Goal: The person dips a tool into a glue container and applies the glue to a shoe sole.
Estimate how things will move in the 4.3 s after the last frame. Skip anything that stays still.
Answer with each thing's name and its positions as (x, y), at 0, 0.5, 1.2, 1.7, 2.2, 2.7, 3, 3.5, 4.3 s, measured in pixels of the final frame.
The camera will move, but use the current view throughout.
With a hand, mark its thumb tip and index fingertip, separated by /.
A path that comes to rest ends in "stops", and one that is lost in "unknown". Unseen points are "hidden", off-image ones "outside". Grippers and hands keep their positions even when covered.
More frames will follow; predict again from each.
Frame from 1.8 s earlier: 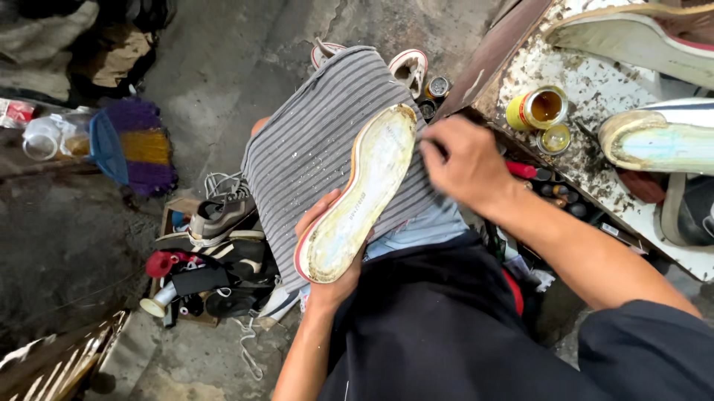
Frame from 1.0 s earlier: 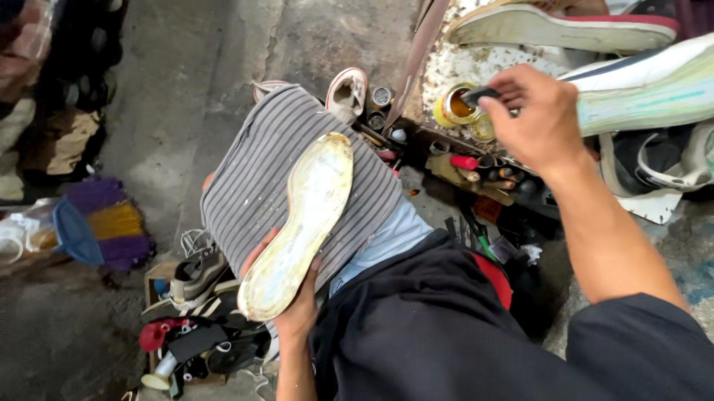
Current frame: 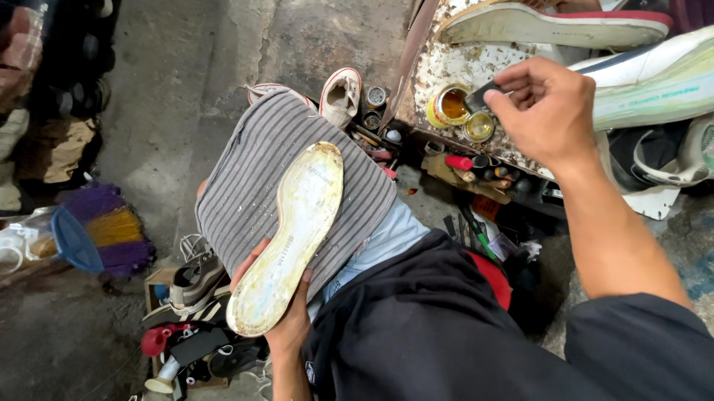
small black glue spreader: (485, 96) (460, 126) (322, 147) (305, 198) (311, 173) (326, 165) (320, 158) (319, 179) (313, 178)
right hand: (488, 91)/(496, 81) (471, 117)/(460, 97) (318, 151)/(312, 144) (304, 206)/(293, 200) (307, 180)/(300, 176) (321, 175)/(315, 164) (320, 163)/(315, 160) (321, 184)/(314, 176) (312, 181)/(306, 178)

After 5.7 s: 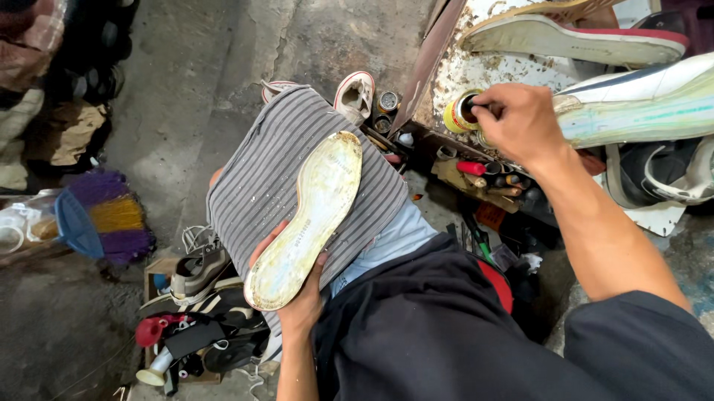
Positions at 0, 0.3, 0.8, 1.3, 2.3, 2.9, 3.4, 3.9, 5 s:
small black glue spreader: (475, 107) (502, 98) (499, 110) (348, 181) (328, 212) (306, 221) (327, 180) (350, 218) (348, 144)
left hand: (321, 255)/(273, 239) (322, 257)/(272, 238) (323, 258)/(272, 236) (322, 247)/(265, 228) (324, 247)/(269, 227) (327, 247)/(273, 224) (324, 248)/(272, 224) (319, 247)/(266, 227) (318, 249)/(266, 225)
right hand: (476, 108)/(473, 103) (507, 94)/(513, 88) (505, 102)/(512, 95) (351, 184)/(341, 161) (314, 220)/(311, 212) (295, 229)/(283, 216) (322, 189)/(313, 175) (341, 224)/(337, 216) (335, 153)/(336, 157)

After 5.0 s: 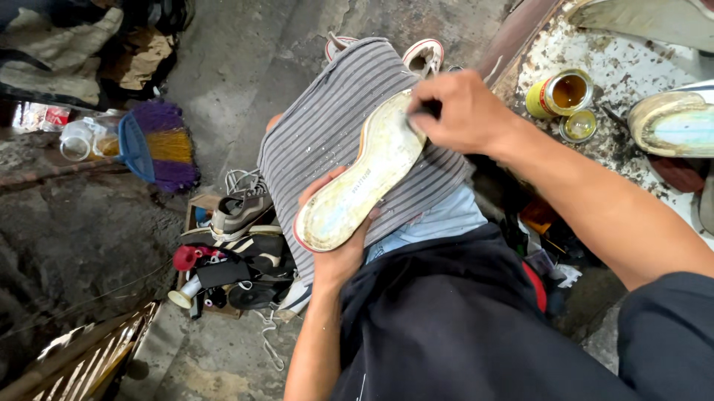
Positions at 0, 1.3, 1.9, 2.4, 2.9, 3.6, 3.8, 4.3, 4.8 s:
white shoe sole with red trim: (366, 175) (317, 123) (355, 98) (370, 98) stops
small black glue spreader: (425, 109) (591, 85) (630, 68) (593, 112) (425, 144) (411, 131) (433, 151) (389, 113) (381, 116)
left hand: (378, 211)/(329, 176) (277, 140)/(315, 98) (322, 109)/(348, 75) (339, 103)/(381, 82) (337, 107)/(381, 84) (338, 108)/(378, 86) (340, 107)/(378, 86) (344, 103)/(374, 77) (339, 103)/(366, 78)
right hand: (410, 117)/(409, 121) (586, 88)/(595, 77) (644, 62)/(664, 59) (608, 94)/(621, 92) (420, 153)/(421, 143) (408, 135)/(403, 128) (436, 149)/(423, 154) (386, 111)/(381, 112) (385, 117)/(377, 123)

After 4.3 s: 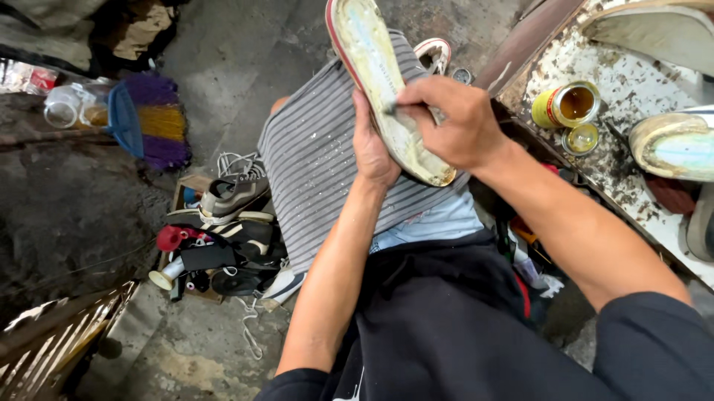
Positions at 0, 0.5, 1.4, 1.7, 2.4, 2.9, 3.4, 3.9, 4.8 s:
white shoe sole with red trim: (386, 90) (380, 89) (379, 91) (383, 92) (381, 96) (425, 172) (429, 197) (392, 200) (384, 169)
small black glue spreader: (404, 106) (395, 108) hidden hidden (453, 188) (576, 103) (555, 104) (518, 63) (593, 102)
left hand: (356, 92)/(389, 68) (351, 91)/(381, 68) (351, 95)/(387, 74) (351, 94)/(387, 74) (353, 95)/(389, 78) (373, 166)/(457, 167) (375, 197)/(457, 184) (344, 192)/(396, 98) (303, 197)/(326, 132)
right hand: (401, 104)/(395, 104) (399, 110)/(390, 115) (463, 154)/(444, 157) (459, 161)/(450, 168) (454, 192)/(447, 181) (560, 145)/(579, 106) (502, 171)/(558, 119) (484, 115)/(505, 76) (591, 106)/(593, 99)

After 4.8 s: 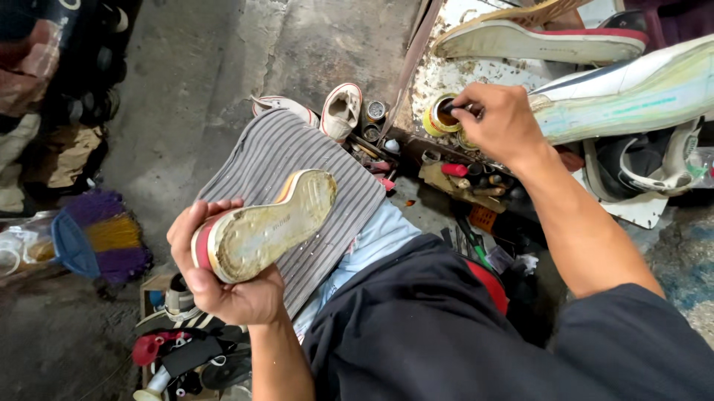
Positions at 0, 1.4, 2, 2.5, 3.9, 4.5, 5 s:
white shoe sole with red trim: (268, 227) (270, 234) (271, 238) (273, 240) (272, 241) (269, 243) (278, 247)
small black glue spreader: (455, 108) (383, 177) (299, 237) (309, 238) (289, 252) (287, 268) (303, 210)
left hand: (192, 278)/(206, 214) (214, 259)/(227, 219) (230, 269)/(239, 229) (237, 271)/(242, 231) (227, 279)/(235, 236) (219, 273)/(227, 234) (234, 279)/(240, 238)
right hand: (455, 111)/(454, 105) (386, 181)/(385, 160) (302, 241)/(304, 224) (315, 243)/(316, 224) (288, 266)/(292, 270) (297, 257)/(307, 265) (311, 207)/(310, 195)

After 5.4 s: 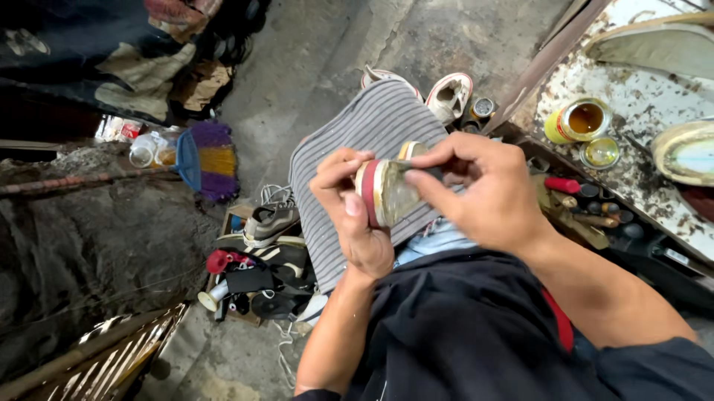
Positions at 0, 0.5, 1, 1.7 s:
white shoe sole with red trim: (392, 188) (391, 180) (331, 169) (333, 143)
small black glue spreader: (418, 173) (407, 206) (546, 104) (508, 17)
left hand: (347, 201)/(359, 169) (334, 193)/(350, 150) (200, 200)/(219, 154) (205, 219)/(222, 164)
right hand: (402, 174)/(410, 159) (413, 204)/(414, 188) (549, 137)/(544, 87) (572, 62)/outside

